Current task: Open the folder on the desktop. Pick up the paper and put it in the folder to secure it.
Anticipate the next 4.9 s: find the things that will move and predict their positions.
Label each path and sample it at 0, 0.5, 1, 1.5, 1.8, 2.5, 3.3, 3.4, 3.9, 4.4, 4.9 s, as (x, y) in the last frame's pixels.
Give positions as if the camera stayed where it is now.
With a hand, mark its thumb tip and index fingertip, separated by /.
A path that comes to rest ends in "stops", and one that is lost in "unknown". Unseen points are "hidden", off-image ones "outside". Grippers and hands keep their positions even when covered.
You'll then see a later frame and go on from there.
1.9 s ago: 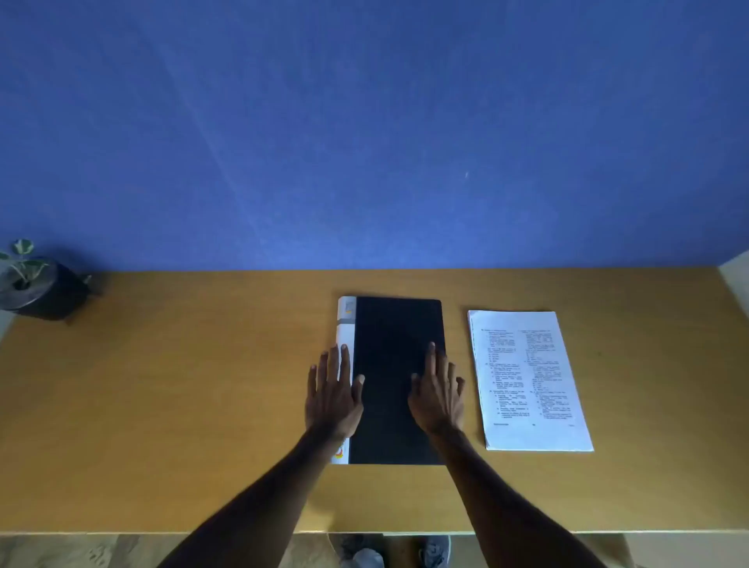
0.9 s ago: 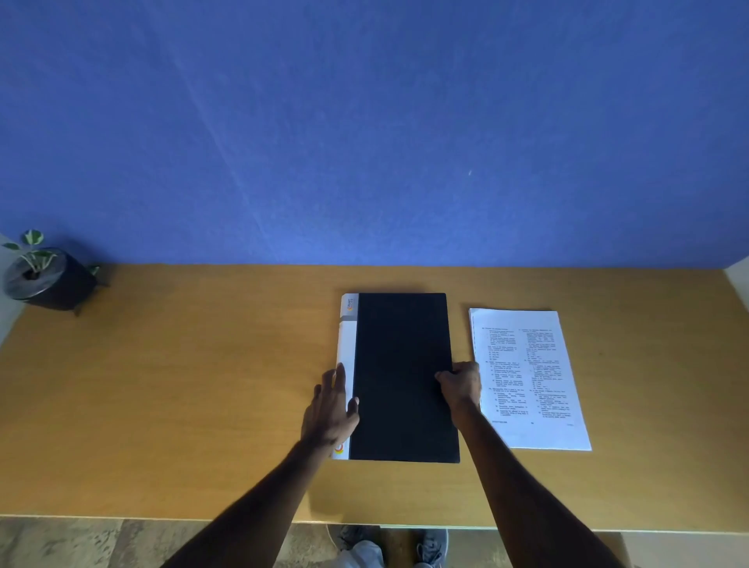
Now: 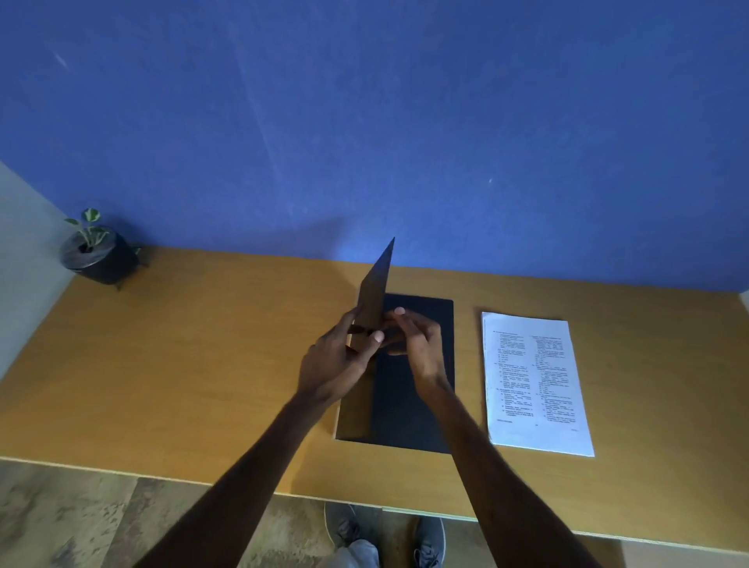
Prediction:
black folder: (396, 369) (349, 363) (338, 361) (346, 363) stops
left hand: (379, 332)/(364, 304) (248, 329)/(253, 323) (230, 359)/(233, 354) (270, 366)/(250, 343) (338, 373)/(326, 338) (357, 366)/(341, 333) (359, 370)/(342, 332) (358, 365)/(343, 333) (352, 337)/(365, 331) (356, 322)/(367, 309) (360, 322)/(363, 294)
right hand: (400, 312)/(383, 319) (314, 382)/(313, 354) (297, 405)/(302, 363) (321, 395)/(329, 356) (394, 387)/(407, 348) (397, 398)/(415, 358) (398, 397)/(415, 356) (397, 397)/(415, 357) (397, 389)/(408, 355) stops

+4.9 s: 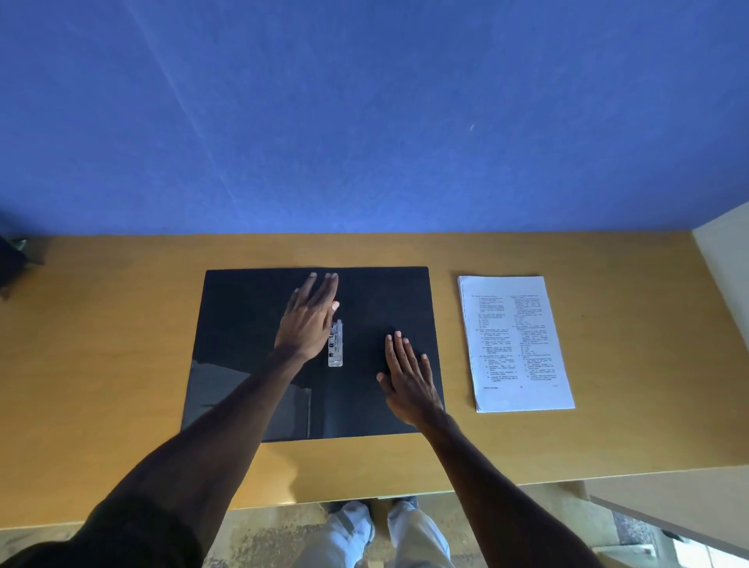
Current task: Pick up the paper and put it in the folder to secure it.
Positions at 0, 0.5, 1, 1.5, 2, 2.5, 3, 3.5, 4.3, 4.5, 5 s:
stack of printed paper: (514, 342) (514, 342) (513, 343) (514, 343) (518, 344) (521, 328) (553, 291) (539, 316) (551, 321) (545, 314) (538, 320)
left hand: (330, 307)/(330, 274) (453, 358)/(446, 321) (492, 365)/(483, 340) (496, 370)/(477, 338) (497, 372)/(477, 338) (506, 347)/(489, 324) (531, 306)/(527, 291) (521, 333)/(518, 320) (522, 300)/(530, 291) (506, 305)/(514, 300) (508, 318)/(505, 315)
right hand: (383, 371)/(392, 335) (495, 369)/(505, 336) (569, 370)/(575, 340) (566, 350)/(566, 337) (573, 343)/(576, 329) (584, 333)/(574, 316) (613, 313)/(616, 293) (582, 347)/(580, 330) (607, 311)/(601, 310) (626, 325)/(620, 317) (600, 340)/(595, 329)

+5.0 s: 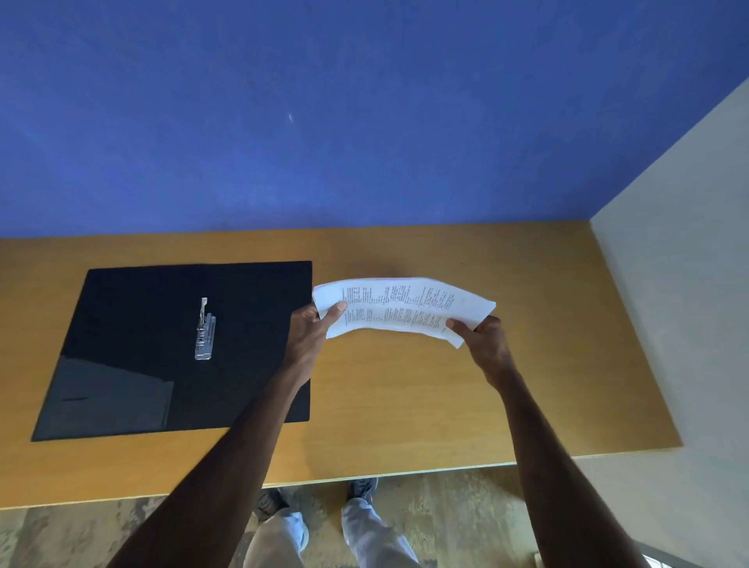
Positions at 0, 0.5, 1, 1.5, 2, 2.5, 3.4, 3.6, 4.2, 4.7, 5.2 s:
stack of printed paper: (400, 308) (405, 304) (399, 320) (331, 329) (267, 346) (259, 345) (250, 342) stops
left hand: (345, 304)/(349, 302) (348, 296)/(352, 294) (346, 281)/(349, 281) (270, 323)/(270, 313) (212, 367)/(219, 363) (202, 368)/(208, 362) (190, 371)/(193, 359) (191, 374)/(194, 359) (195, 379)/(193, 360) (187, 379)/(193, 359) (182, 382)/(183, 366)
right hand: (450, 325)/(449, 314) (455, 326)/(454, 316) (404, 296)/(400, 292) (347, 311)/(343, 304) (289, 335)/(291, 331) (280, 338)/(283, 333) (272, 333)/(297, 320) (287, 341)/(302, 324) (293, 346)/(297, 327) (297, 345)/(296, 330) (299, 346)/(294, 333)

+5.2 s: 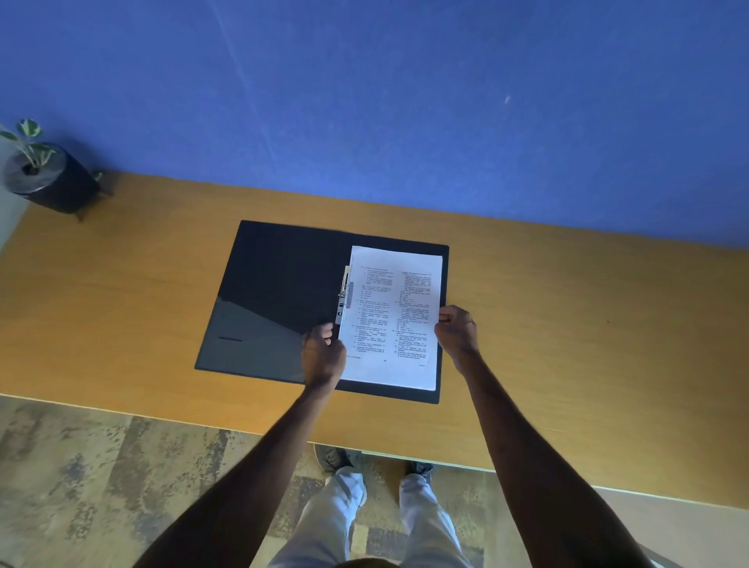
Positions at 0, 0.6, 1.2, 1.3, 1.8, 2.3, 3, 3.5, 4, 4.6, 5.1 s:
left hand: (333, 344)/(330, 328) (360, 395)/(368, 390) (371, 392)/(367, 385) (372, 390)/(368, 384) (372, 376)/(374, 375) (360, 385)/(362, 385) (330, 295)/(330, 274) (338, 275)/(345, 260) (342, 287)/(341, 290) (347, 313)/(310, 272) (345, 316)/(314, 275)
right hand: (447, 332)/(437, 317) (420, 278)/(407, 257) (414, 268)/(400, 249) (414, 267)/(401, 249) (414, 270)/(400, 247) (414, 269)/(401, 240) (377, 336)/(386, 288) stops

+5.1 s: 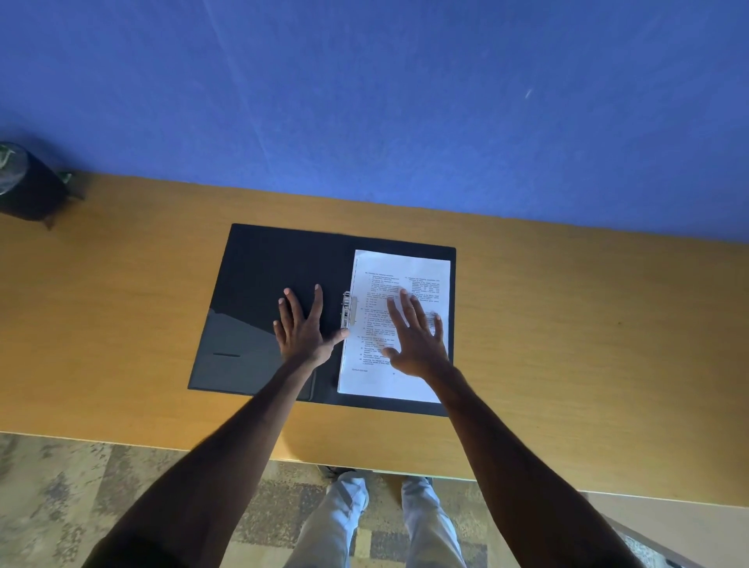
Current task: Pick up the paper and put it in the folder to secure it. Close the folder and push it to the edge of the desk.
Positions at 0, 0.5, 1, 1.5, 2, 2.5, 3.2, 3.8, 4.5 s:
black folder: (329, 316) (329, 316) (335, 322) (336, 319) (331, 318) (325, 322) (394, 325) (405, 327) (405, 328)
left hand: (351, 328)/(315, 285) (301, 320)/(279, 296) (222, 327)/(205, 305) (202, 316)/(200, 309) (190, 308)/(198, 297) (208, 270)/(224, 299) (391, 323)/(387, 287) (406, 347)/(399, 306) (372, 339)/(355, 304)
right hand: (382, 348)/(393, 296) (380, 344)/(391, 295) (289, 338)/(288, 294) (283, 343)/(286, 297) (288, 337)/(286, 296) (277, 328)/(282, 280) (421, 302)/(423, 297) (465, 330)/(471, 324) (455, 351)/(452, 325)

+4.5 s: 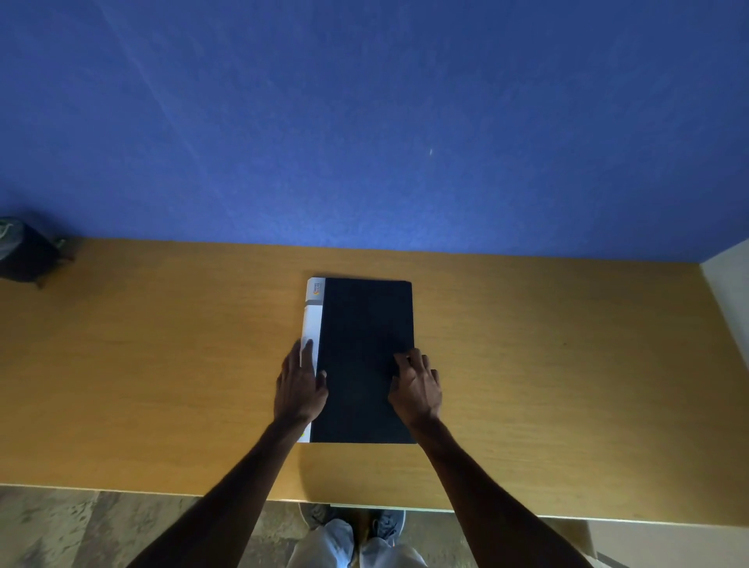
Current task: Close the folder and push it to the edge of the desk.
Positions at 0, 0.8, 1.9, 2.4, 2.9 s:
black folder: (360, 360) (359, 357) (248, 346) (184, 324) (176, 315)
left hand: (323, 371)/(308, 338) (321, 364)/(304, 347) (192, 344)/(192, 335) (127, 326)/(133, 318) (116, 318)/(126, 308)
right hand: (400, 377)/(399, 353) (408, 375)/(413, 347) (305, 335)/(314, 325) (232, 317)/(245, 306) (221, 313)/(234, 303)

